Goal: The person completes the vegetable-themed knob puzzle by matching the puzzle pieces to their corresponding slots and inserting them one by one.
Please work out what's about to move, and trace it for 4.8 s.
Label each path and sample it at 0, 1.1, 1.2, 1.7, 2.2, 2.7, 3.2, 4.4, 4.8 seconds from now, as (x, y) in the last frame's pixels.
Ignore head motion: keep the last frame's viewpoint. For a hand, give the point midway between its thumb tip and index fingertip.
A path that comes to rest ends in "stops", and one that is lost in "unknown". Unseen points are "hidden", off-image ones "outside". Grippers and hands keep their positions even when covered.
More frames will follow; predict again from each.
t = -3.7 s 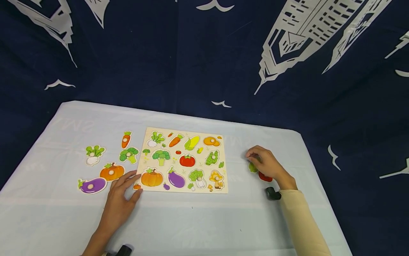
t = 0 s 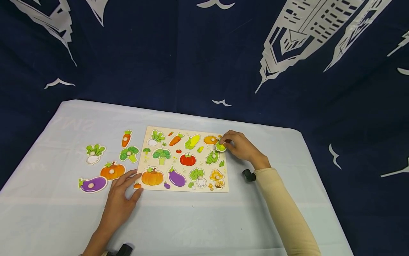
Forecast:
yellow and green corn puzzle piece: (222, 145) (198, 141) (195, 141) stops
right hand: (226, 144) (202, 140) (200, 140) (195, 142) (194, 142) (200, 138) (220, 144) (263, 168) (271, 174)

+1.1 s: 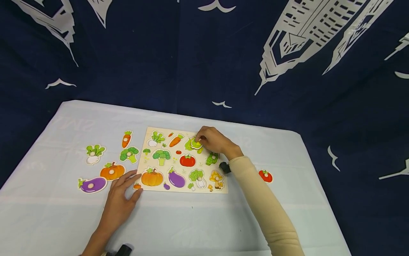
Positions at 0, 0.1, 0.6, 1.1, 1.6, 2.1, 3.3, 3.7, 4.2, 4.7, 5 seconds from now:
right hand: (202, 141) (200, 141) (195, 143) (194, 143) (200, 139) (220, 145) (262, 169) (271, 175) (269, 177) (270, 174) (267, 173)

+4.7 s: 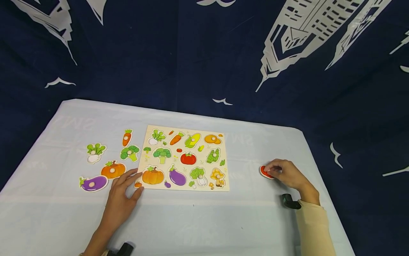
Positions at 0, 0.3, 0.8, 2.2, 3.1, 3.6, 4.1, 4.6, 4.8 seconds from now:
red tomato puzzle piece: (267, 171) (264, 170) (256, 166) (230, 154) (204, 155) (192, 158) (188, 159) stops
right hand: (272, 172) (269, 170) (261, 167) (232, 155) (207, 156) (195, 159) (190, 160) stops

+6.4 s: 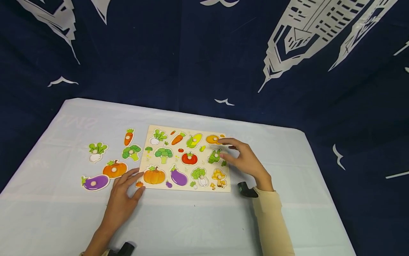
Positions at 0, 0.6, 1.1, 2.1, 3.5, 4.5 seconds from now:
green broccoli puzzle piece: (132, 152) (132, 152) (132, 152) (132, 152) (132, 152) (145, 150)
left hand: (148, 180) (148, 181) (145, 179) (135, 155) (137, 153) (150, 150)
right hand: (223, 150) (237, 161) (235, 166) (234, 167) unknown

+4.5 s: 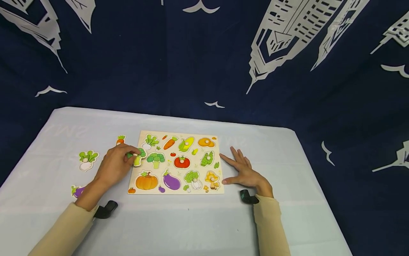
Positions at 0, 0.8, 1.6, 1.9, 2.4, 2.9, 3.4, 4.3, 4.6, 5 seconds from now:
green broccoli puzzle piece: (136, 156) (153, 157) stops
left hand: (141, 155) (158, 157) (161, 159) (161, 160) (160, 158) (150, 158) (138, 165) (115, 179) stops

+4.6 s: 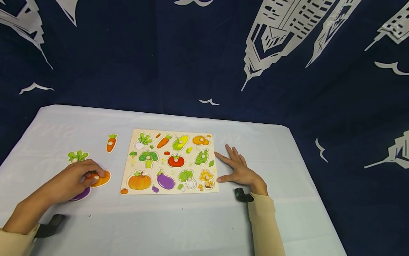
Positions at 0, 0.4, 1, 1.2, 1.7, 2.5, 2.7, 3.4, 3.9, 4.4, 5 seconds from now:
orange pumpkin puzzle piece: (98, 178) (98, 178) (98, 178) (99, 176) (104, 172) (120, 178) (123, 179) (136, 180) (138, 182) stops
left hand: (106, 181) (106, 182) (104, 182) (105, 180) (110, 175) (126, 181) (130, 182) (142, 182) (146, 184) stops

